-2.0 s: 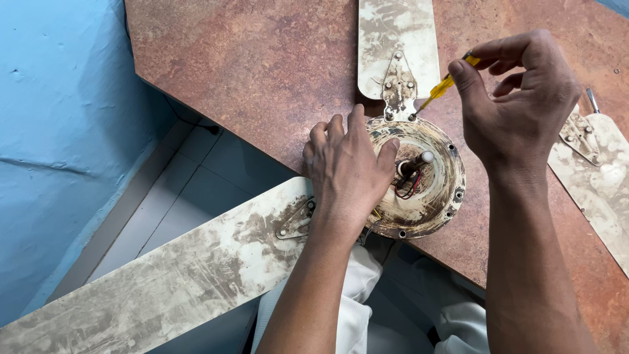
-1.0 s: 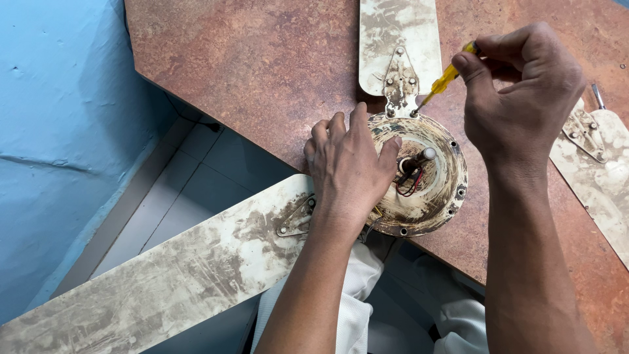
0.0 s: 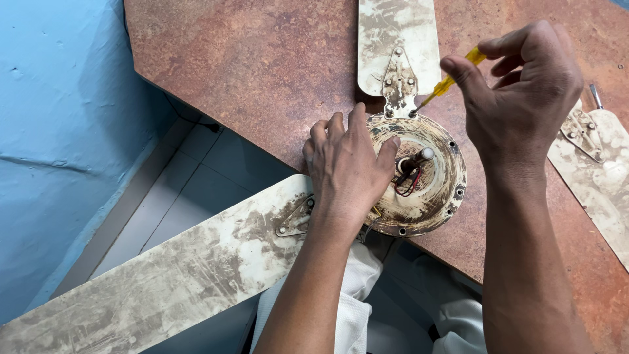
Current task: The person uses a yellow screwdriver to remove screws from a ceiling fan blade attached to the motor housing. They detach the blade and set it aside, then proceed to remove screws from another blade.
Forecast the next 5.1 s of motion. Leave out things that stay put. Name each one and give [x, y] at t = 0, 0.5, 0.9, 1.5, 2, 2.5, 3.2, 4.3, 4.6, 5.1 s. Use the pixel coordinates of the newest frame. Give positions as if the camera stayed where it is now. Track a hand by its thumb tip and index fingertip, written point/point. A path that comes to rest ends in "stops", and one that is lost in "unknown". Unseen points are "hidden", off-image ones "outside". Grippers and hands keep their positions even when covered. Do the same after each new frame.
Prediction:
right hand: [453, 58]/[489, 59] [451, 58]/[489, 57] [468, 60]/[485, 62] [461, 64]/[490, 64] [449, 58]/[493, 54] [446, 61]/[488, 58] [457, 56]/[494, 51] [447, 61]/[486, 52] [459, 62]/[476, 62] [462, 61]/[485, 59]

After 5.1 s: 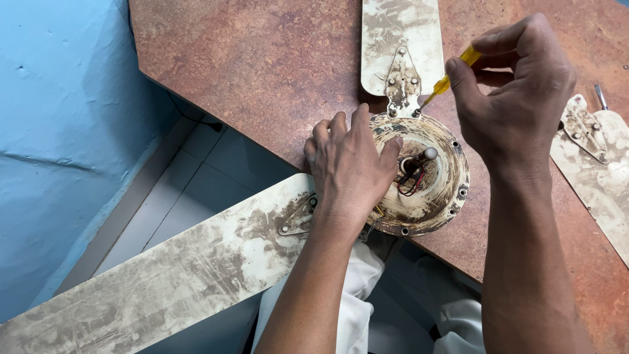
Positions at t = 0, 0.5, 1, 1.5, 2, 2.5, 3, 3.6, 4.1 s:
right hand: [462, 60]/[485, 58] [453, 57]/[491, 50] [444, 61]/[489, 49] [438, 65]/[488, 44] [443, 60]/[484, 49] [453, 56]/[484, 42] [449, 61]/[487, 40] [452, 65]/[469, 43] [447, 61]/[483, 41]

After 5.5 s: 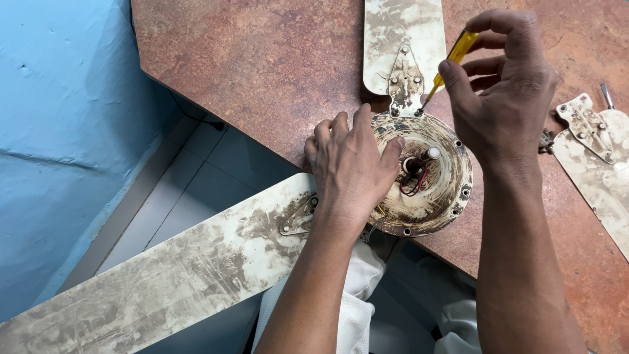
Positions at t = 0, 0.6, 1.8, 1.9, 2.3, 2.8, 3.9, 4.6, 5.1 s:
yellow screwdriver: [448, 67] [451, 68] [457, 61] [489, 47] [464, 86] [437, 103] [503, 190] [532, 165] [543, 161]
left hand: [399, 146]/[360, 107] [398, 146]/[361, 108] [397, 145]/[359, 107] [397, 143]/[358, 107] [396, 145]/[358, 108] [396, 145]/[358, 106] [398, 139]/[368, 104] [398, 142]/[373, 109] [397, 142]/[373, 111]
right hand: [448, 63]/[476, 27] [454, 63]/[484, 40] [469, 54]/[493, 28] [497, 53]/[512, 27] [435, 91]/[453, 91] [412, 105]/[431, 108] [488, 189]/[489, 176] [512, 161]/[515, 155] [527, 161]/[524, 147]

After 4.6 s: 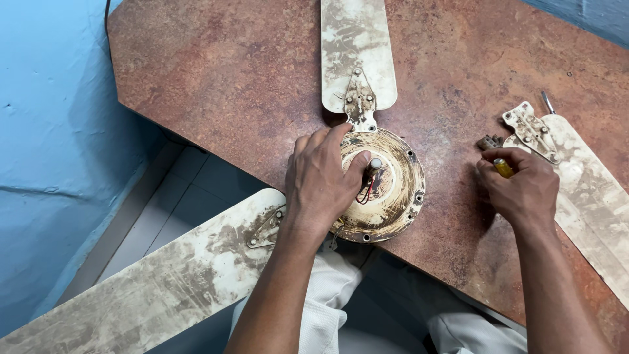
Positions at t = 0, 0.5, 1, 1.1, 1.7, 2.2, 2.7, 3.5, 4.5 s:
yellow screwdriver: [502, 168] [512, 164] [524, 164] [528, 161] [491, 129] [396, 117] [321, 98] [335, 86] [351, 90]
left hand: [367, 156]/[343, 127] [366, 155]/[344, 128] [365, 155]/[342, 125] [364, 154]/[341, 126] [337, 135]/[328, 118] [386, 142]/[389, 103] [336, 107]/[333, 93] [354, 100]/[340, 93] [358, 105]/[351, 93]
right hand: [483, 166]/[486, 159] [497, 164]/[494, 151] [511, 171]/[508, 151] [516, 165]/[514, 146] [474, 124]/[480, 105] [400, 122]/[419, 104] [407, 133]/[433, 104] [402, 148]/[433, 114] [399, 148]/[426, 115]

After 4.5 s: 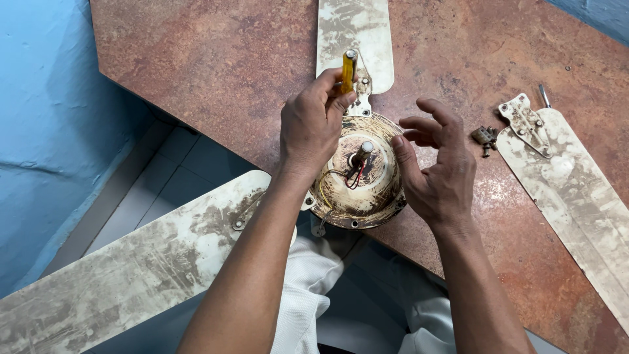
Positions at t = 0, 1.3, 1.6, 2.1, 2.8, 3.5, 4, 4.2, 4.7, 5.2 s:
yellow screwdriver: [348, 77] [358, 73] [354, 71] [364, 88] [377, 97] [373, 82] [370, 73] [370, 74] [367, 73] [373, 76]
left hand: [354, 93]/[348, 80] [361, 88]/[349, 72] [351, 83]/[347, 75] [366, 87]/[363, 86] [329, 105]/[330, 90] [364, 92]/[351, 52] [368, 93]/[364, 81] [363, 92]/[361, 83] [360, 90]/[355, 81] [369, 93]/[363, 60]
right hand: [393, 139]/[423, 106] [393, 137]/[414, 111] [407, 116]/[412, 106] [394, 3]/[376, 59] [406, 10]/[426, 58] [378, 31]/[382, 70] [462, 136]/[439, 133] [444, 146]/[426, 143] [396, 146]/[398, 118] [421, 117]/[388, 48]

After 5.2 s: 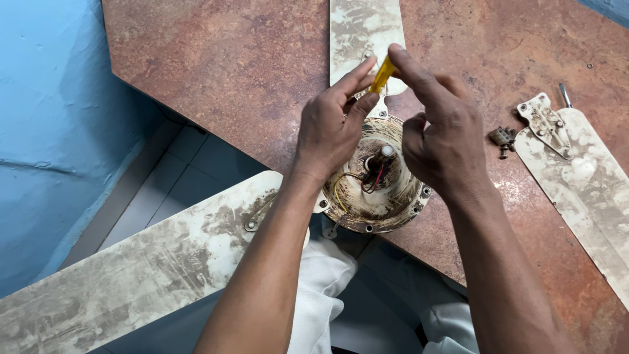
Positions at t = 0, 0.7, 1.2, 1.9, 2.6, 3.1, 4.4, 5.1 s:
left hand: [377, 95]/[371, 62] [386, 90]/[372, 76] [382, 96]/[377, 74] [388, 98]/[373, 86] [393, 100]/[380, 82] [380, 98]/[380, 69] [390, 93]/[373, 77] [381, 89]/[375, 68]
right hand: [430, 119]/[397, 49] [426, 128]/[387, 54] [434, 126]/[390, 55] [441, 123]/[400, 57] [436, 125]/[398, 56] [437, 130]/[395, 55] [437, 119]/[397, 44] [434, 124]/[397, 46]

